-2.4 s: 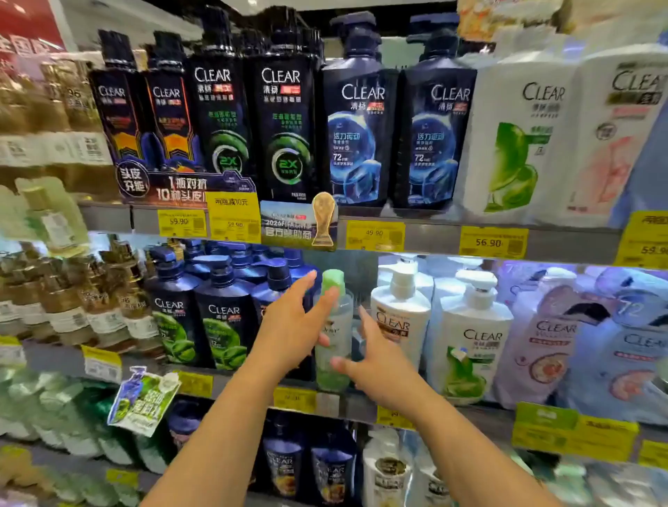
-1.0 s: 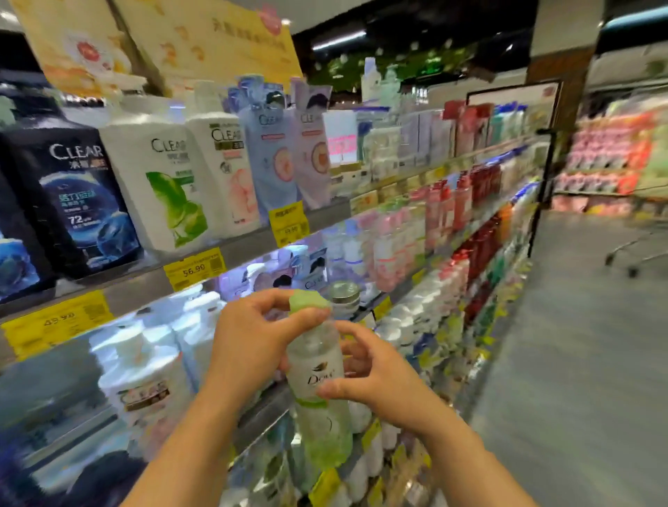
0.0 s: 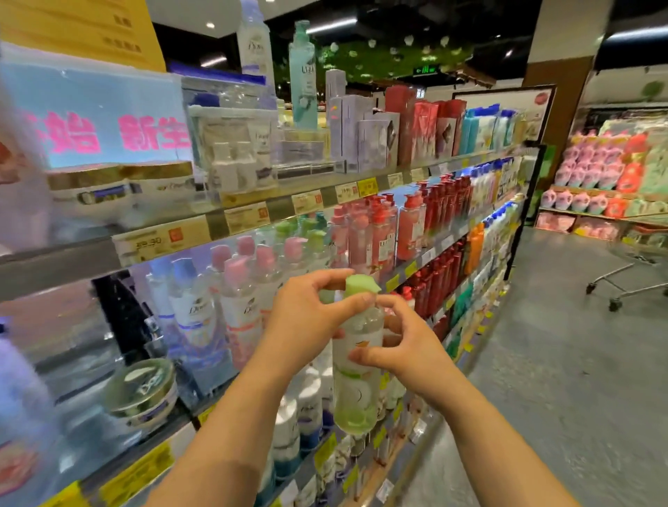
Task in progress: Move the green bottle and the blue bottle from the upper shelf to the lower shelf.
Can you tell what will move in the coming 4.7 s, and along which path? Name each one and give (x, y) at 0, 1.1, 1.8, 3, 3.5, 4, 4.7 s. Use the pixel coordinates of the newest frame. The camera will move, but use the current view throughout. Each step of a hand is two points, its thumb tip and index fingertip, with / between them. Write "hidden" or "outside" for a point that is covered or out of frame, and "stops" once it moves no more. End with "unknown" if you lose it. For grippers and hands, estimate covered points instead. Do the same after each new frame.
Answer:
green Dove pump bottle: (358, 355) (362, 232) (348, 255) (370, 231) stops
teal Lux pump bottle: (303, 78) (303, 78) (303, 78) (303, 78) (303, 78) (304, 82) (336, 55)
left hand: (371, 295)/(359, 273) (327, 232)/(306, 228) (326, 231)/(307, 227) (352, 132)/(339, 124) (345, 87)/(326, 71) (327, 93)/(309, 73) (347, 62)/(335, 51)
right hand: (347, 351)/(363, 300) (352, 247)/(346, 220) (338, 261)/(328, 241) (356, 113)/(355, 107) (317, 47)/(320, 27) (296, 63)/(295, 57) (334, 33)/(332, 27)

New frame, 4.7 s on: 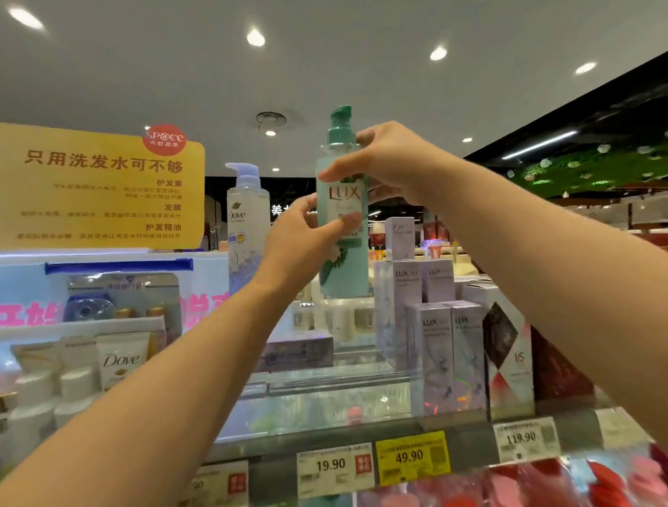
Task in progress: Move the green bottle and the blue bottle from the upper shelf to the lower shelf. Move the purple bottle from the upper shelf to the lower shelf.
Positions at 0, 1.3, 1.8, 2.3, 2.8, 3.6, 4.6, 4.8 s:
teal Lux pump bottle: (342, 207) outside outside outside stops
purple Dove pump bottle: (246, 230) (246, 230) (246, 230) (246, 230) (246, 230) (255, 231) outside hidden
left hand: (356, 214)/(340, 201) outside/(311, 500) outside/(309, 506) outside/(315, 504) (249, 363)/(242, 307) (198, 221)/(201, 203) outside outside
right hand: (321, 179)/(334, 169) outside outside outside/(336, 497) (240, 302)/(262, 273) (224, 264)/(250, 239) outside outside

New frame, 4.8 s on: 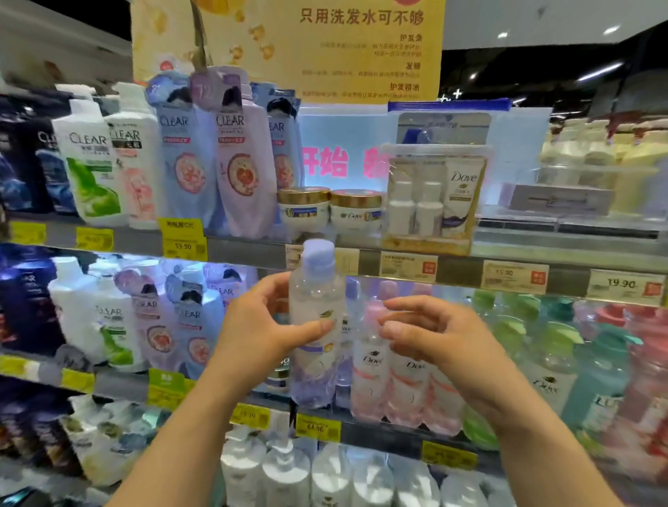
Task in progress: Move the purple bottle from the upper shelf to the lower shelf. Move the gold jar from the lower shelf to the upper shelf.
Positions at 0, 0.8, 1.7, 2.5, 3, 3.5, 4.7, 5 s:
purple Dove pump bottle: (316, 324) (331, 354) (338, 314) stops
gold-lidded Dove jar: (278, 374) hidden (287, 362) (257, 285) (329, 143) (331, 168) (324, 166) (324, 166)
left hand: (334, 327)/(314, 281) (339, 359)/(331, 323) (294, 383)/(288, 345) (241, 303)/(244, 243) (335, 112)/(315, 108) (336, 150)/(324, 139) (389, 180)/(376, 150) (404, 172)/(385, 151)
right hand: (386, 331)/(382, 308) (360, 353)/(362, 341) (292, 370)/(296, 354) (274, 288)/(270, 251) (337, 116)/(338, 130) (339, 146)/(333, 147) (494, 133)/(507, 119) (485, 112)/(500, 100)

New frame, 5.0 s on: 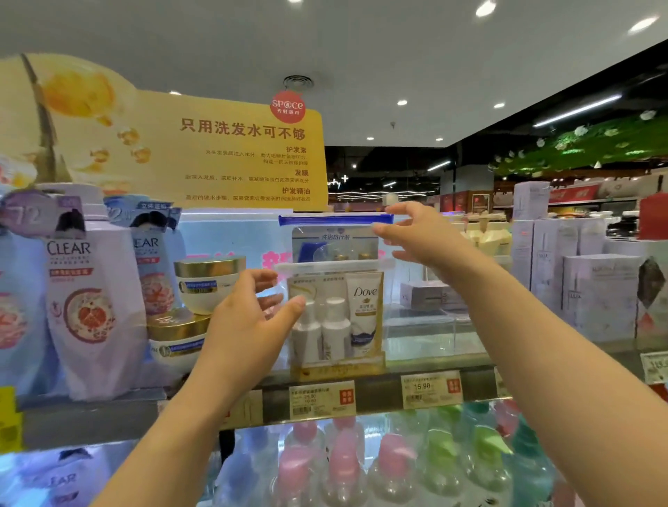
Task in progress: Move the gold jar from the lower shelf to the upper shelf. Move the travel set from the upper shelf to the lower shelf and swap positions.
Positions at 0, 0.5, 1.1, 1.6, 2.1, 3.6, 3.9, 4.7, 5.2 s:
blue-zip Head & Shoulders travel pouch: (334, 243) (355, 239) (449, 200) outside hidden outside outside outside outside
left hand: (302, 294)/(279, 270) (323, 294)/(284, 262) (438, 259)/(360, 202) outside/(667, 363) unknown
right hand: (371, 226)/(382, 212) (389, 215)/(390, 218) (517, 141)/(507, 132) outside unknown

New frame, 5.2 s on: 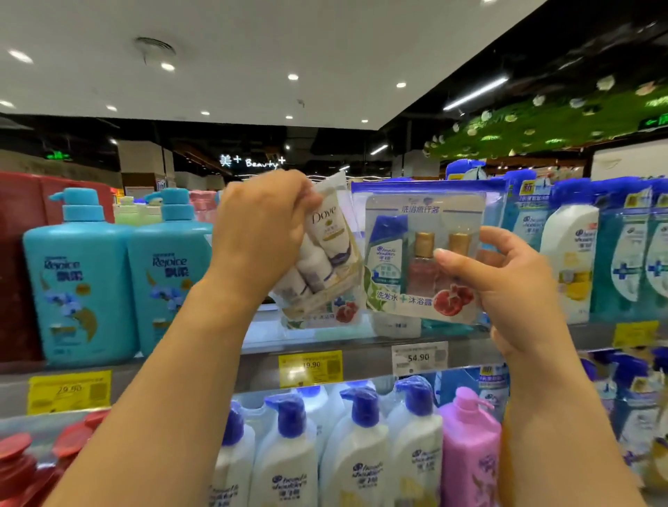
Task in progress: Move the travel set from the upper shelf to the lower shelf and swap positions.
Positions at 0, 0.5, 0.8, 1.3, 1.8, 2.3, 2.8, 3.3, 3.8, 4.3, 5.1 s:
blue-zip Head & Shoulders travel pouch: (426, 254) (346, 262) (310, 273) (310, 285) (316, 287) (316, 287) hidden hidden hidden hidden hidden
clear Dove travel pouch: (316, 254) (239, 296) (241, 345) (254, 372) (270, 376) (237, 427) outside hidden hidden outside outside
left hand: (314, 191)/(303, 199) (244, 225)/(236, 224) (247, 269)/(244, 265) (259, 311)/(259, 308) (278, 312)/(276, 310) (234, 352)/(221, 345) unknown
right hand: (436, 250)/(459, 229) (355, 263)/(370, 238) (318, 275)/(332, 253) (321, 286)/(340, 264) (348, 283)/(360, 283) (234, 431)/(234, 403) outside unknown

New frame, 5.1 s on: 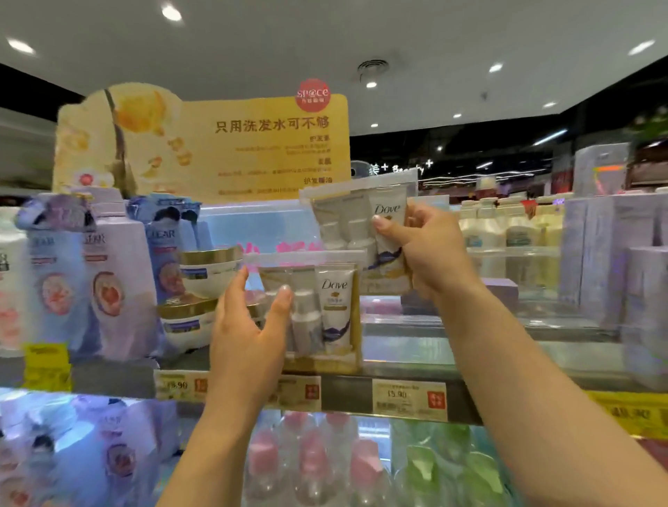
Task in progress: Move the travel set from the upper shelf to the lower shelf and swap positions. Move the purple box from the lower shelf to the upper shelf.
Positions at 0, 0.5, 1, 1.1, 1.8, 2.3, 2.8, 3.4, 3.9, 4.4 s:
clear Dove travel pouch: (360, 232) (350, 245) (323, 239) (323, 240) (311, 241) stops
purple Lux box: (459, 297) (459, 297) (459, 297) (459, 297) (459, 297) (444, 294) (492, 288) (504, 226) (522, 192) (539, 203)
left hand: (283, 287)/(246, 261) (287, 290)/(247, 264) (287, 297)/(251, 264) (285, 297)/(250, 266) (279, 308)/(242, 277) (398, 326)/(390, 298) (466, 309)/(444, 244) (516, 197)/(470, 164) (553, 149)/(507, 123) (555, 167)/(544, 172)
right hand: (375, 220)/(377, 213) (399, 223)/(387, 222) (372, 229)/(358, 226) (372, 231)/(358, 226) (416, 233)/(415, 223) (457, 304)/(459, 276) (495, 315)/(507, 268) (643, 245)/(639, 186) outside outside

